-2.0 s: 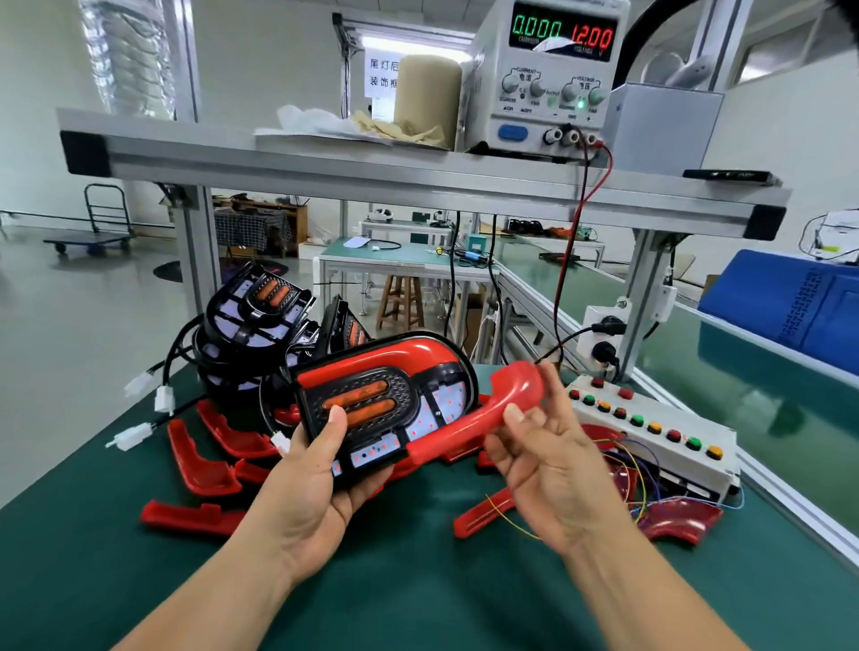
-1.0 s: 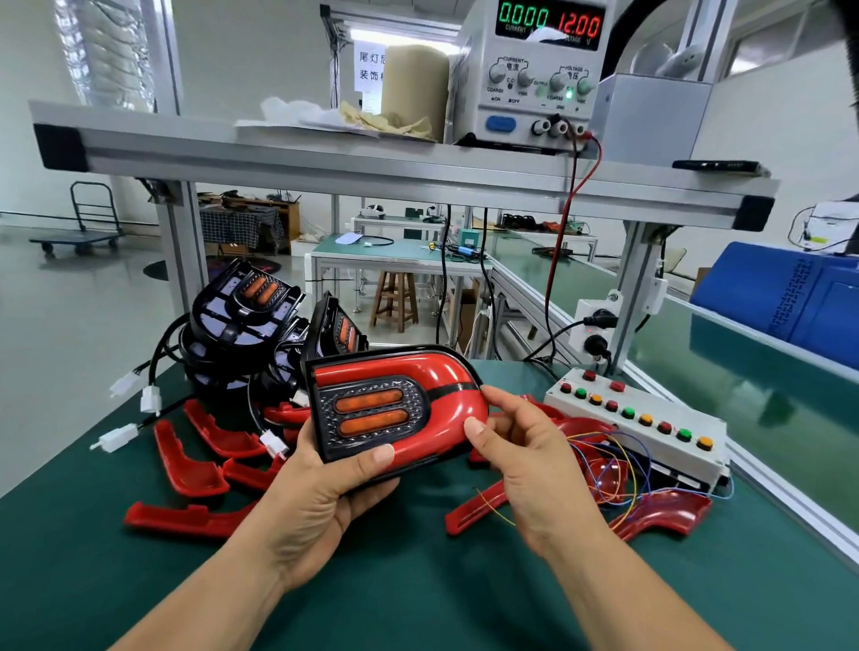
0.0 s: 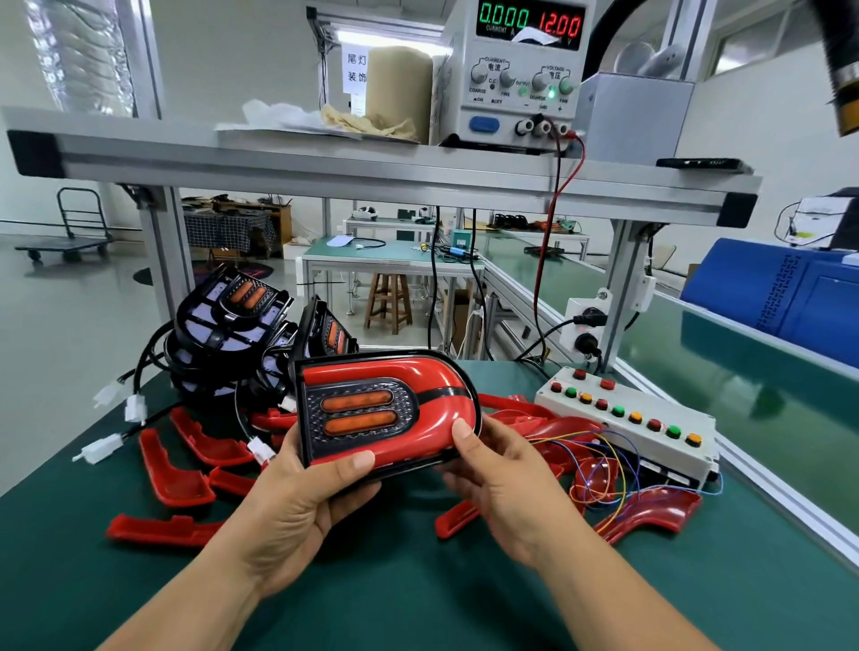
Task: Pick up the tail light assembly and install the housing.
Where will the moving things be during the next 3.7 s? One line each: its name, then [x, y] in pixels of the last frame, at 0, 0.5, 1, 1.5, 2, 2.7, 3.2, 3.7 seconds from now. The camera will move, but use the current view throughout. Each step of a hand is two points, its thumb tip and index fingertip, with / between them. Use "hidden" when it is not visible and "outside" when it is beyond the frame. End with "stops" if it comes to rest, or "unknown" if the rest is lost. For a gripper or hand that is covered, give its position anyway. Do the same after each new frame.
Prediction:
black and red tail light assembly: [384, 412] [382, 422] [393, 431] [394, 428] [396, 428] [413, 404] stops
curved red lens housing piece: [409, 442] [405, 450] [416, 471] [416, 467] [418, 465] [425, 443] stops
left hand: [367, 469]/[358, 408] [356, 450]/[358, 414] [379, 502]/[363, 416] [384, 490]/[372, 422] [385, 477]/[375, 422] [337, 446]/[363, 406] stops
right hand: [450, 424]/[446, 412] [446, 437]/[443, 429] [452, 429]/[429, 434] [454, 430]/[432, 433] [456, 428]/[437, 429] [483, 411]/[453, 417] [479, 416]/[453, 418] [462, 432]/[448, 424]

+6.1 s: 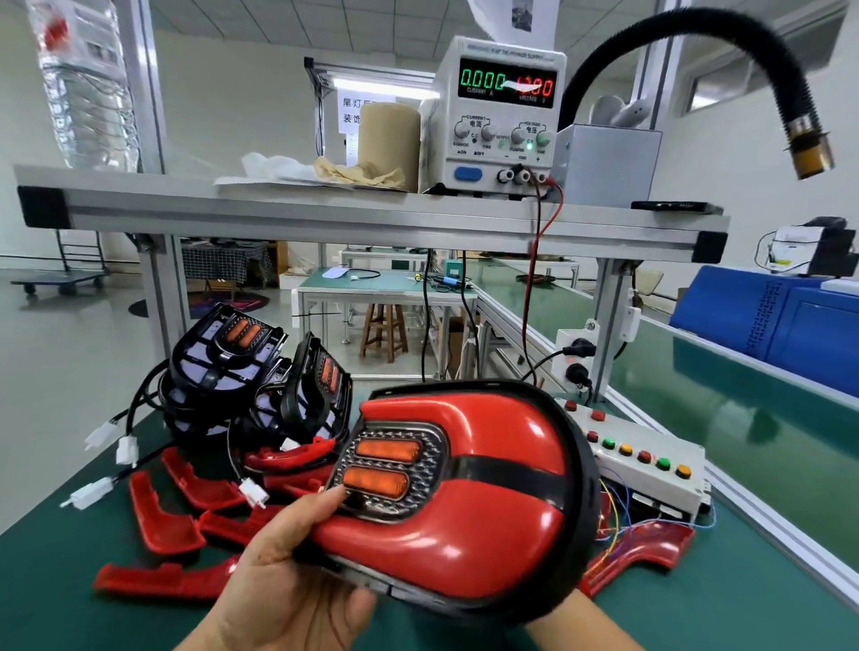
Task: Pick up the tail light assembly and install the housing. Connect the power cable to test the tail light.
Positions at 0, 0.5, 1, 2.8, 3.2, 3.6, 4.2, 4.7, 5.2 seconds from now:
black and red tail light assembly: hidden hidden [386, 491] hidden [397, 509] [375, 519] [370, 538] [425, 615] [431, 616]
curved red lens housing piece: hidden hidden [401, 544] hidden [419, 552] [389, 569] [393, 578] outside outside

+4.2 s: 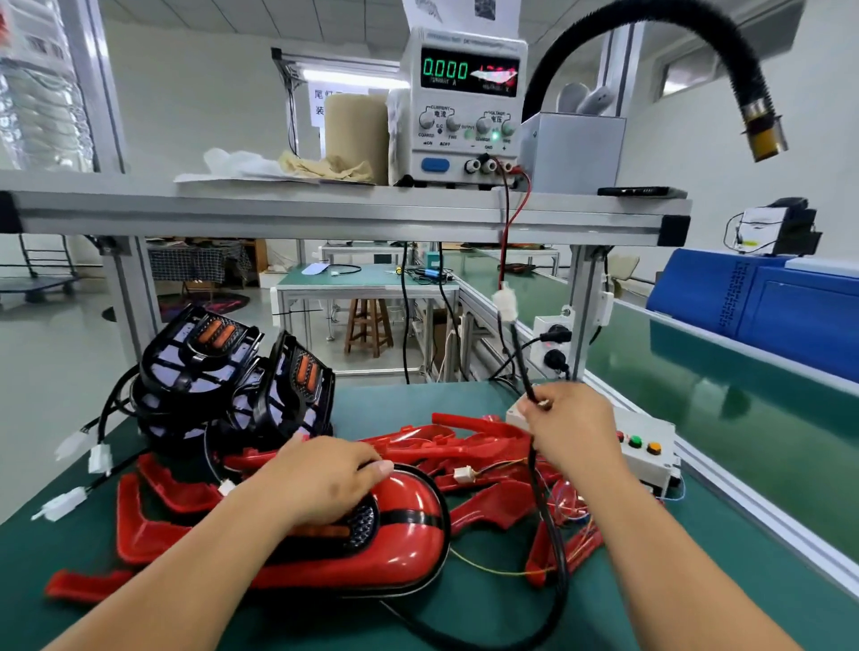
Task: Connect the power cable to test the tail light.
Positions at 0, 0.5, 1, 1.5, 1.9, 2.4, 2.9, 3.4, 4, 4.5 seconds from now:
black and red tail light assembly: [352, 530] [405, 600] [411, 601] [411, 601] [411, 601] [411, 601] [411, 601] [411, 601] [410, 607] [391, 537]
curved red lens housing piece: [369, 566] [425, 645] [423, 643] [421, 642] [421, 642] [421, 642] [421, 642] [421, 642] outside [398, 588]
white test connector with colored wires: [464, 474] [464, 474] [464, 474] [464, 474] [453, 453] [426, 454] [423, 459] [422, 468] [430, 472] [439, 462]
left hand: [390, 459]/[383, 461] [440, 520]/[424, 505] [297, 350]/[311, 352] [373, 413]/[387, 402] [375, 433]/[386, 425] [398, 432]/[371, 471] [403, 435]/[376, 476] [412, 451]/[381, 486] [342, 513]/[364, 551] [323, 461]/[346, 476]
right hand: [522, 400]/[530, 425] [472, 308]/[458, 301] [354, 378]/[336, 379] [444, 437]/[445, 442] [458, 447]/[459, 445] [437, 455]/[432, 456] [429, 459]/[438, 470] [426, 465]/[434, 477] [436, 464]/[443, 478] [459, 462]/[456, 440]

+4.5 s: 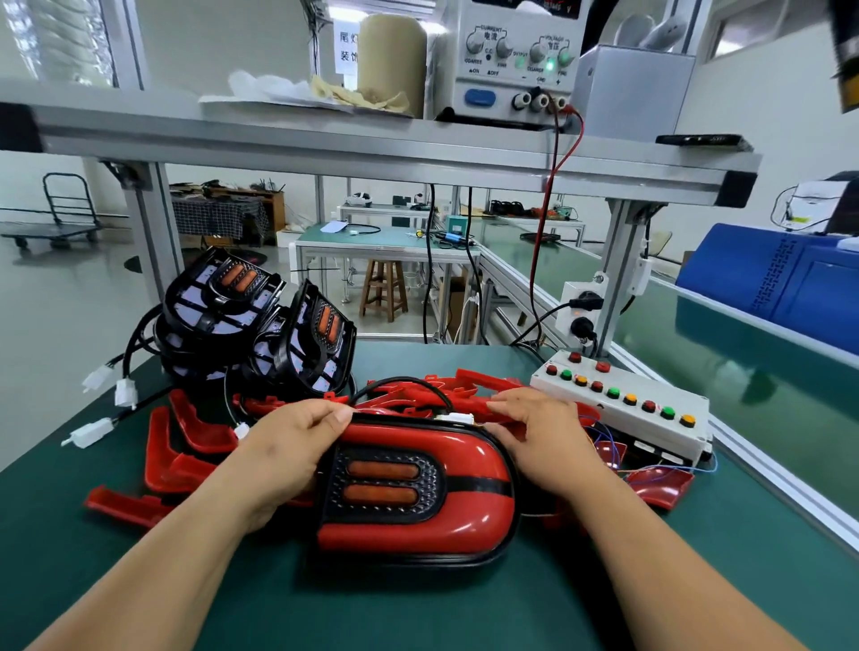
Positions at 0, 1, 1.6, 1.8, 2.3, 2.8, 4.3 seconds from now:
black and red tail light assembly: [413, 487] [418, 469] stops
curved red lens housing piece: [429, 533] [425, 505] [429, 501] [431, 502] [431, 502] [432, 500] [420, 511]
left hand: [347, 408]/[370, 425] [347, 397]/[357, 390] [348, 399]/[359, 393] [349, 399]/[364, 396] [347, 400]/[362, 413] [350, 399]/[365, 417] [349, 396]/[359, 395]
right hand: [483, 420]/[480, 399] [499, 394]/[539, 367] [500, 393]/[535, 374] [502, 394]/[537, 375] [498, 395]/[534, 375] [496, 390]/[534, 373] [550, 389]/[587, 382]

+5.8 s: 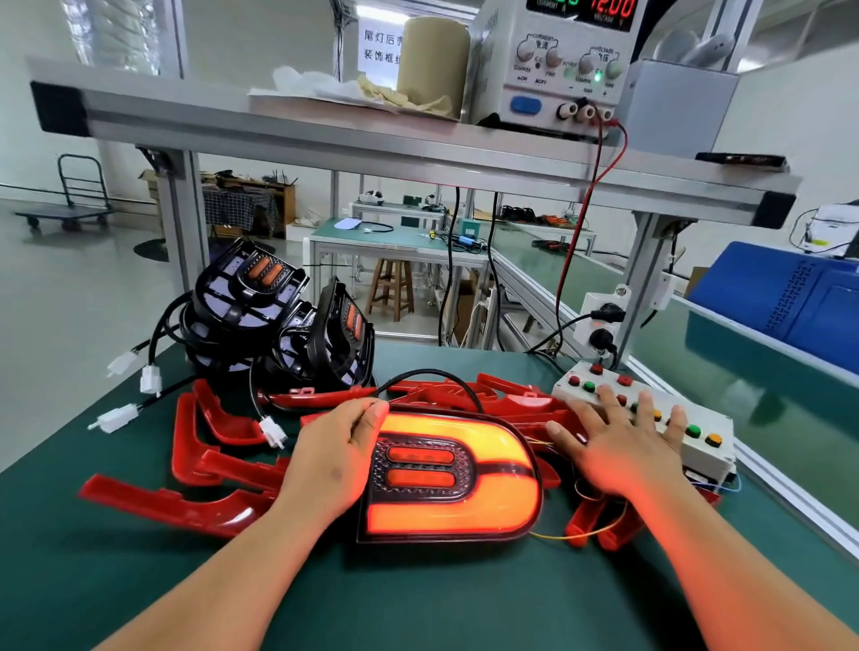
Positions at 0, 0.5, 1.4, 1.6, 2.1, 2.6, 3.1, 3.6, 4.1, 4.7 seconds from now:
white test connector with colored wires: hidden hidden hidden hidden hidden hidden [494, 417] [513, 397] [513, 409] [520, 407]
left hand: [380, 398]/[390, 419] [381, 396]/[392, 413] [380, 398]/[392, 412] [379, 398]/[392, 413] [378, 397]/[392, 411] [379, 394]/[386, 394] [381, 396]/[380, 384] [490, 383]/[490, 361] [531, 407]/[521, 399] [480, 371]/[475, 342]
right hand: [552, 419]/[569, 386] [553, 417]/[570, 385] [531, 404]/[552, 383] [532, 404]/[554, 381] [533, 403]/[556, 379] [520, 422]/[514, 422] [518, 419]/[509, 423] [536, 400]/[529, 403] [529, 406]/[519, 400] [547, 405]/[540, 411]

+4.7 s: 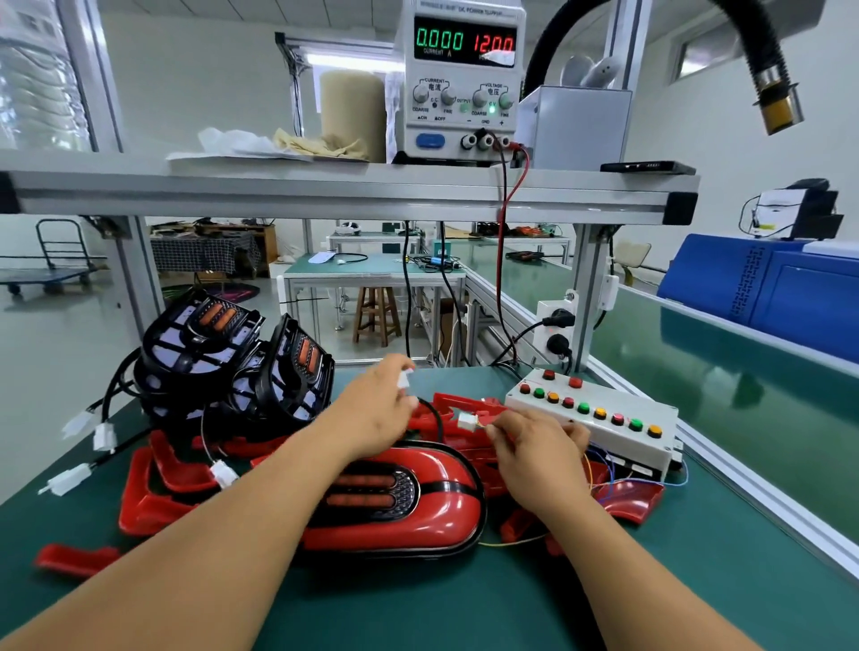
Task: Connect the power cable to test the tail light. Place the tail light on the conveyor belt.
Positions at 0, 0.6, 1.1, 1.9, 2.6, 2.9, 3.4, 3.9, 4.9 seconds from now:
black and red tail light assembly: [389, 497] [385, 497] [398, 438] [341, 385] [396, 398] [400, 396] [496, 321] outside [826, 366]
curved red lens housing piece: [407, 534] [402, 533] [397, 486] [309, 421] [367, 425] [375, 424] [466, 345] [847, 423] [760, 373]
white test connector with colored wires: [468, 421] hidden hidden [459, 449] [459, 449] [459, 449] [459, 449] [459, 449] hidden
left hand: [420, 391]/[416, 363] [227, 392]/[225, 392] [247, 412]/[226, 392] [301, 400]/[342, 384] [358, 407]/[393, 399] [367, 403]/[389, 392] [463, 311]/[482, 323] [838, 412]/outside [731, 390]/[765, 380]
right hand: [490, 416]/[487, 423] [406, 464]/[418, 425] [433, 433]/[438, 406] [486, 391]/[484, 381] [432, 415]/[404, 420] [476, 389]/[410, 402] [554, 339]/[507, 357] outside [855, 400]/[809, 399]

